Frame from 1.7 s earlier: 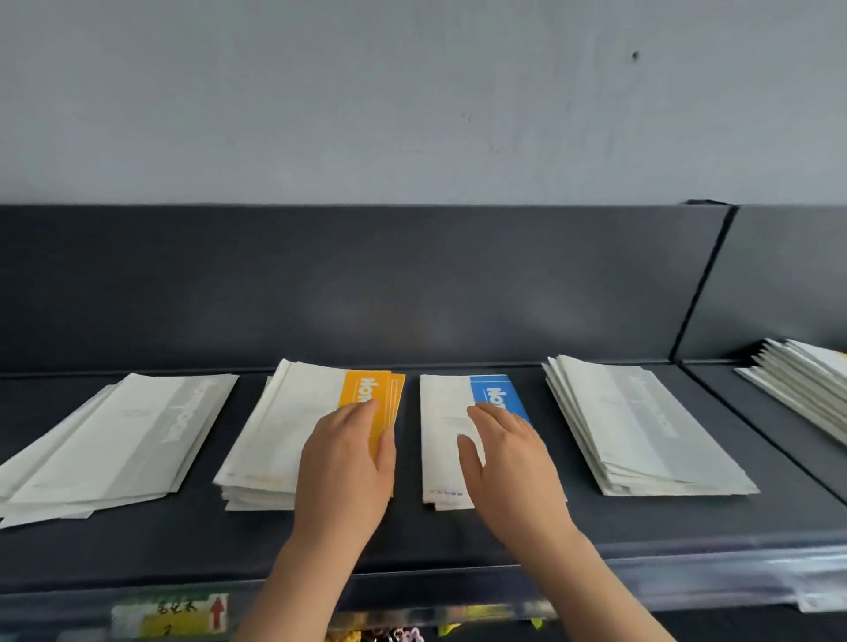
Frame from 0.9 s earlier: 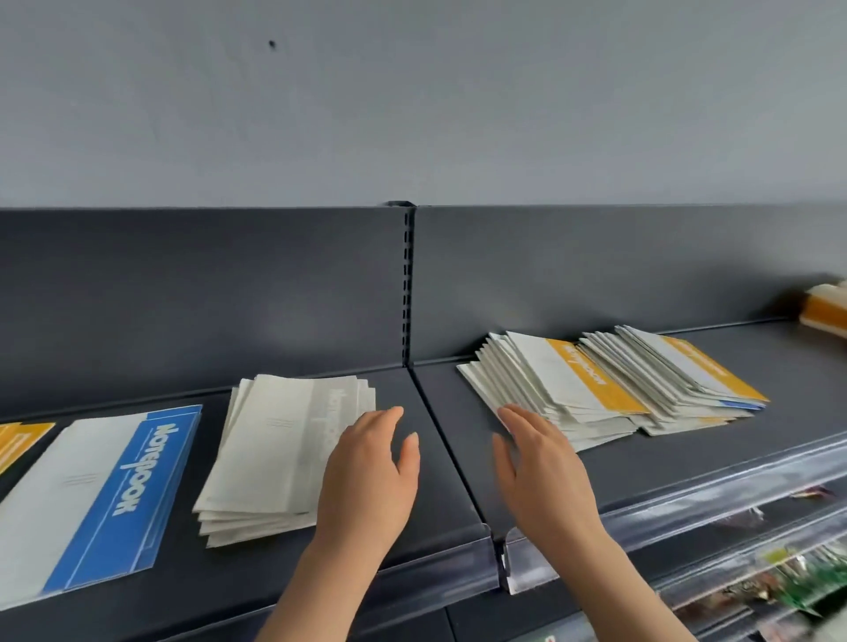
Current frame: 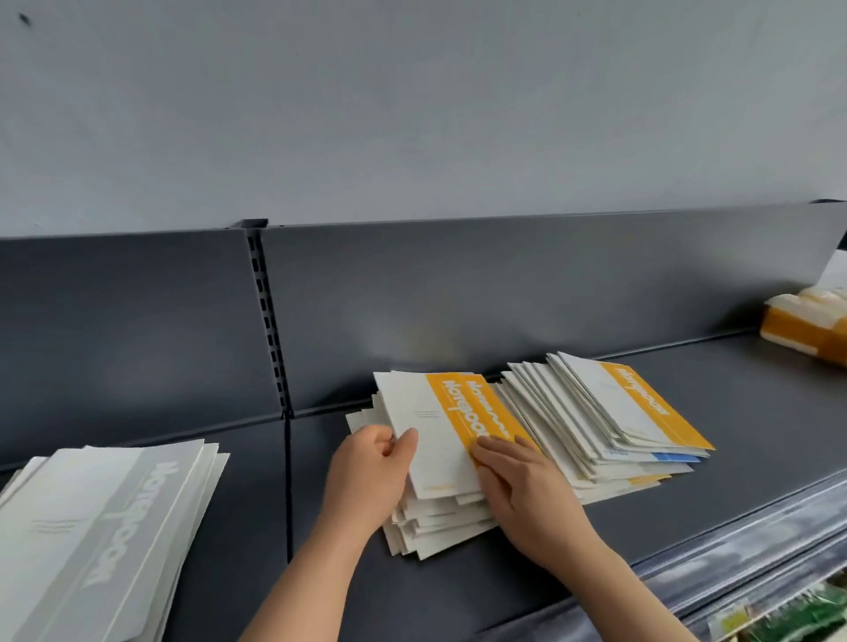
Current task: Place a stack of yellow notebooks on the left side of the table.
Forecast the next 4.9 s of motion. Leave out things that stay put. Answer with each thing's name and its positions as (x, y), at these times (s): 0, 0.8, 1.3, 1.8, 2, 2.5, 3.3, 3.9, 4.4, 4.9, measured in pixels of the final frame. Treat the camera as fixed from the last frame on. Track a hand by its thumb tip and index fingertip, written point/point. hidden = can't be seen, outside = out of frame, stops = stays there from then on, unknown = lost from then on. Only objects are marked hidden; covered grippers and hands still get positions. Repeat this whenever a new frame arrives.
stack of yellow and white notebooks: (439, 430) (409, 443) (400, 446) (395, 445) (397, 444) (401, 449) (282, 441) (5, 518) outside outside
left hand: (412, 429)/(400, 453) (388, 467)/(384, 443) (374, 477)/(367, 456) (375, 478)/(366, 458) (379, 478)/(368, 458) (383, 482)/(370, 462) (214, 501)/(197, 477) outside outside outside
right hand: (481, 469)/(468, 455) (507, 460)/(495, 459) (498, 478)/(478, 463) (503, 467)/(477, 441) (496, 468)/(482, 444) (492, 469)/(476, 467) (337, 487)/(356, 433) outside outside outside

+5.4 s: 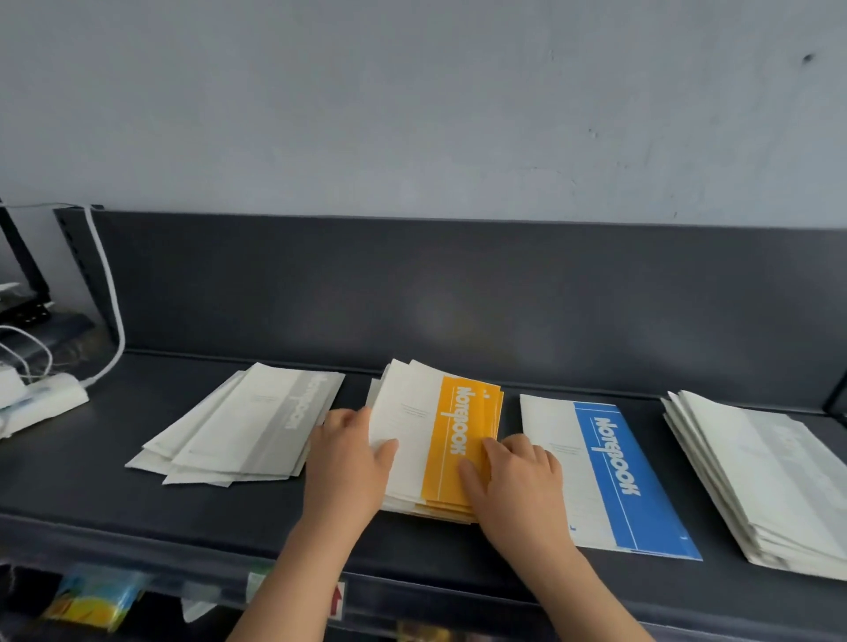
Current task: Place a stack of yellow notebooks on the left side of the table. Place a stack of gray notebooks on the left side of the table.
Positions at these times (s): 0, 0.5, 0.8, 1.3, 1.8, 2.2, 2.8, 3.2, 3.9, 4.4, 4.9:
stack of yellow and white notebooks: (430, 434) (381, 420) stops
stack of gray and white notebooks: outside outside outside outside outside outside outside outside outside (727, 469) (695, 469)
thick pile of gray and white notebooks: (765, 479) (765, 479) (765, 479) (765, 479) (765, 479) (765, 479) (765, 479) (765, 479) (765, 479) (765, 479) (759, 561)
left hand: (392, 430)/(373, 405) (503, 419)/(497, 391) (669, 452)/(657, 421) outside outside outside outside outside outside (772, 486)/(724, 433) (729, 485)/(695, 452)
right hand: (463, 449)/(476, 446) (567, 441)/(571, 419) (757, 488)/(756, 486) outside outside outside outside outside outside outside outside

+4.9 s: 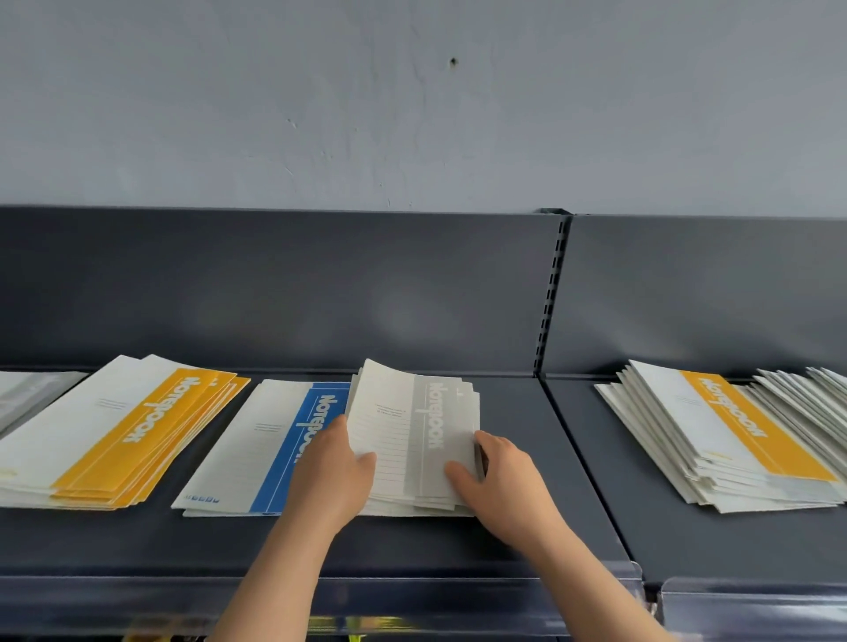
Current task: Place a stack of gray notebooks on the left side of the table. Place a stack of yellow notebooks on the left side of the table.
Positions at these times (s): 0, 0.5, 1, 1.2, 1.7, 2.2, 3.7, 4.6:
stack of gray and white notebooks: (413, 434) (385, 433) (351, 430) stops
stack of yellow and white notebooks: (725, 421) (725, 421) (725, 421) (725, 421) (689, 419) (654, 425) (522, 419) (442, 419)
thick pile of gray and white notebooks: (410, 507) (381, 505) (328, 508) (328, 508) hidden hidden hidden hidden
blue and white notebooks: (265, 446) (242, 440) stops
left hand: (370, 444)/(358, 418) (341, 440)/(321, 411) (455, 409)/(446, 384) (548, 409)/(534, 386) (692, 423)/(688, 440) (668, 437)/(656, 427) (521, 447)/(509, 424) (393, 433)/(390, 402)
right hand: (451, 457)/(466, 459) (419, 452)/(431, 448) (511, 439)/(521, 400) (608, 442)/(610, 413) (777, 461)/(758, 452) (789, 460)/(765, 449) (595, 449)/(602, 396) (471, 449)/(493, 415)

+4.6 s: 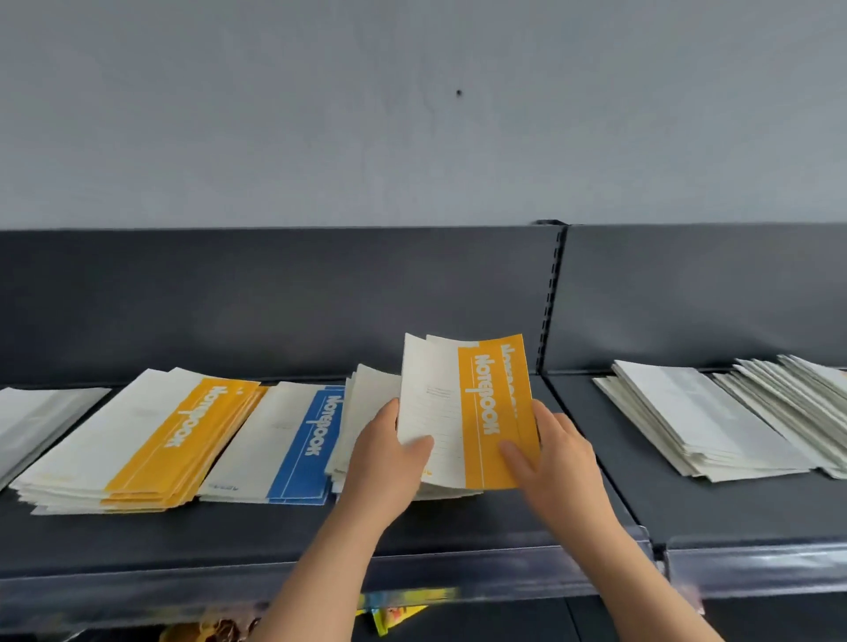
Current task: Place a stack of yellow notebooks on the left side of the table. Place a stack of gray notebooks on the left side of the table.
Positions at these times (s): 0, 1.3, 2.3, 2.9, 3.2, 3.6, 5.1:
stack of yellow and white notebooks: (467, 412) (538, 432) stops
stack of gray and white notebooks: (704, 414) (704, 414) (657, 414) (678, 421) (672, 421) (671, 436) (411, 422)
left hand: (429, 424)/(422, 397) (580, 405)/(568, 384) (653, 428)/(647, 416) (676, 431)/(656, 416) (674, 437)/(646, 415) (678, 454)/(661, 425) (379, 428)/(356, 403)
right hand: (499, 435)/(515, 405) (659, 428)/(658, 418) (754, 445)/(766, 461) (784, 445)/(778, 467) (762, 450)/(750, 454) (756, 453)/(747, 454) (447, 439)/(462, 442)

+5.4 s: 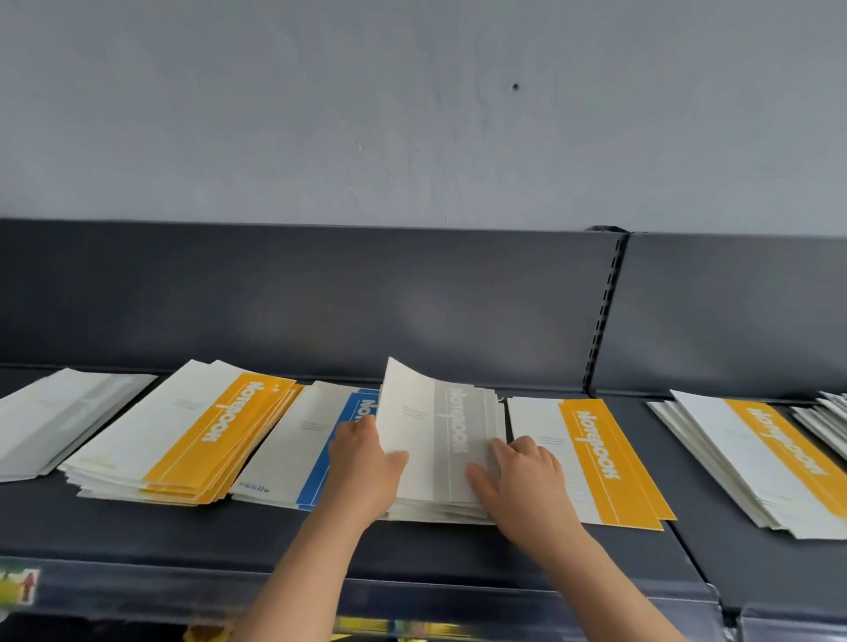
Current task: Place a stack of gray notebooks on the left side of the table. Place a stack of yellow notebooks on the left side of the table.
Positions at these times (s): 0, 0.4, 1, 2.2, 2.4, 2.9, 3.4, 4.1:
stack of yellow and white notebooks: (768, 458) (768, 458) (768, 458) (732, 460) (733, 460) (739, 436) (649, 421) (591, 455)
left hand: (405, 442)/(377, 415) (450, 410)/(437, 378) (714, 456)/(708, 445) (720, 468)/(702, 449) (717, 467)/(707, 450) (710, 452)/(690, 432) (605, 440)/(589, 425) (536, 474)/(528, 432)
right hand: (473, 458)/(489, 459) (525, 451)/(533, 424) (808, 475)/(793, 456) outside/(833, 510) outside/(810, 484) (832, 490)/(802, 476) (688, 463)/(684, 431) (621, 478)/(637, 444)

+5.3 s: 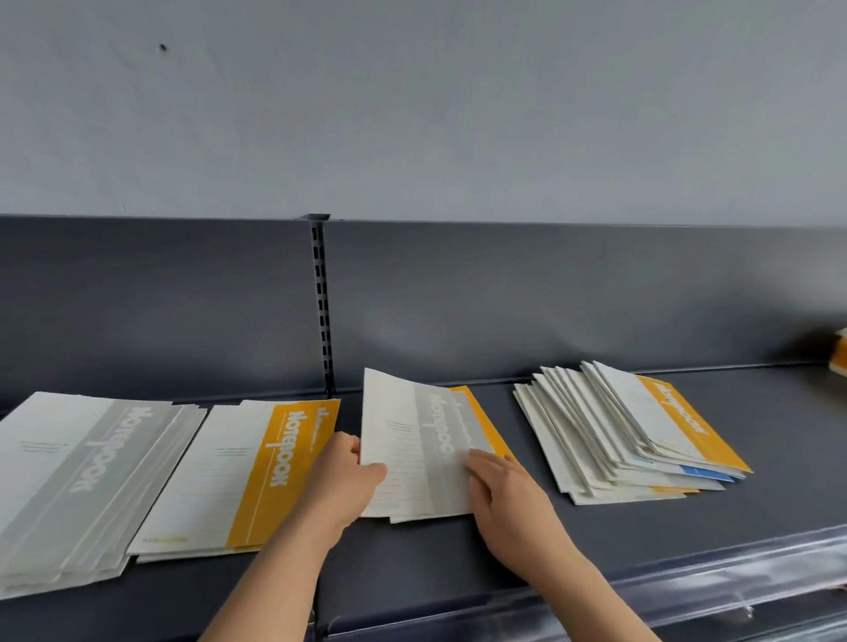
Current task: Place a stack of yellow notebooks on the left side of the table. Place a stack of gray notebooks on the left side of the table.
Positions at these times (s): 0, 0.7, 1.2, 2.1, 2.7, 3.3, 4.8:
stack of gray and white notebooks: (423, 447) (409, 441) (230, 442) outside outside outside hidden
left hand: (382, 464)/(375, 449) (373, 476)/(369, 425) (136, 495)/(133, 445) outside outside outside outside
right hand: (480, 472)/(465, 481) (456, 464)/(467, 450) (252, 474)/(270, 422) outside outside outside (30, 541)/(118, 483)

